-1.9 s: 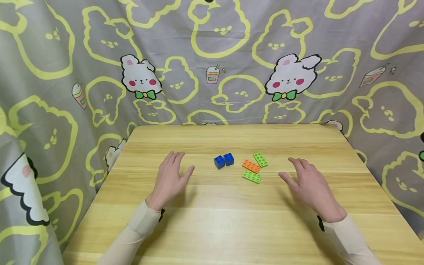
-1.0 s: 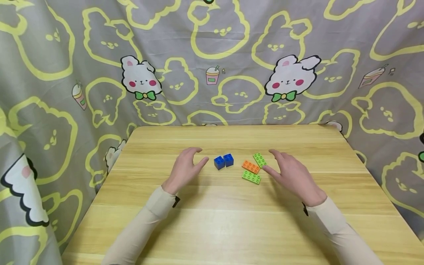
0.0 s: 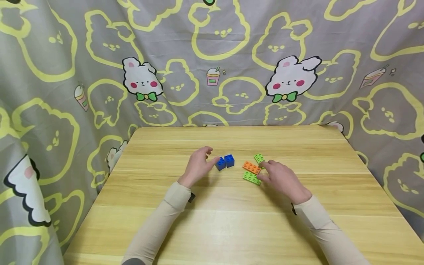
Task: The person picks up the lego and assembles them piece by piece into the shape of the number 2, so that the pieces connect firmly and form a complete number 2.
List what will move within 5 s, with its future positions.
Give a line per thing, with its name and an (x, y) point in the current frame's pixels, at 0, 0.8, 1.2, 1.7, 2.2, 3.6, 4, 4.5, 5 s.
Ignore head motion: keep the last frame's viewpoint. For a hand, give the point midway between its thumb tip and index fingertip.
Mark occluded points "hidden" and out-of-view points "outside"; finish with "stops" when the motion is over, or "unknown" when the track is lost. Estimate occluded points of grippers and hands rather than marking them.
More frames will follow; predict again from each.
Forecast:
blue square lego brick: (221, 163) (220, 163) (220, 163) (220, 163) (220, 163) (221, 168) (224, 171) (229, 172) (233, 175)
left hand: (217, 155) (220, 162) (221, 164) (219, 163) (219, 165) (219, 169) (223, 171) (227, 172) (231, 176)
right hand: (260, 172) (259, 181) (260, 184) (260, 184) (260, 185) (259, 186) (258, 187) (257, 188) (255, 188)

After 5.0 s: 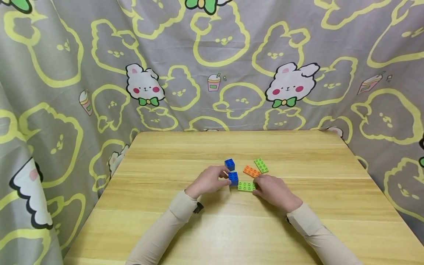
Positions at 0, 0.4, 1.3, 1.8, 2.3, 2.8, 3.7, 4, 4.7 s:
blue square lego brick: (233, 178) (236, 182) (238, 186) (239, 186) stops
left hand: (232, 179) (234, 183) (236, 187) (237, 187) (238, 188) (238, 185) (239, 187) stops
right hand: (255, 192) (254, 193) (252, 195) (251, 195) (251, 191) (246, 184) (241, 189) stops

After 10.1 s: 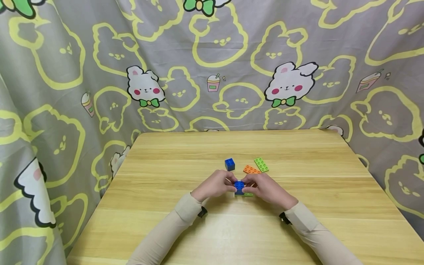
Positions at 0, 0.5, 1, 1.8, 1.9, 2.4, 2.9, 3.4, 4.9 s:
left hand: (238, 190) (238, 189) (239, 189) (238, 189) (238, 189) (238, 189) (238, 189) (238, 189) (235, 176)
right hand: (242, 190) (242, 190) (241, 188) (256, 171) (256, 171) (258, 172) (257, 174) (258, 176) (257, 170)

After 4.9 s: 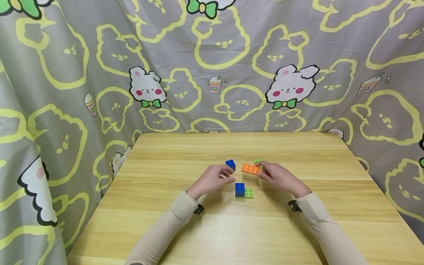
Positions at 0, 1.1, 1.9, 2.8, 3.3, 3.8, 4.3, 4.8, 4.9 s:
orange flat lego plate: (251, 169) (246, 175) (247, 177) (245, 183) (245, 185) (245, 185) (245, 186) (242, 184) (242, 183)
left hand: (235, 177) (241, 174) (243, 178) (241, 186) (241, 189) (240, 189) (240, 190) (238, 187) (238, 186)
right hand: (257, 171) (252, 177) (253, 179) (253, 185) (252, 187) (252, 188) stops

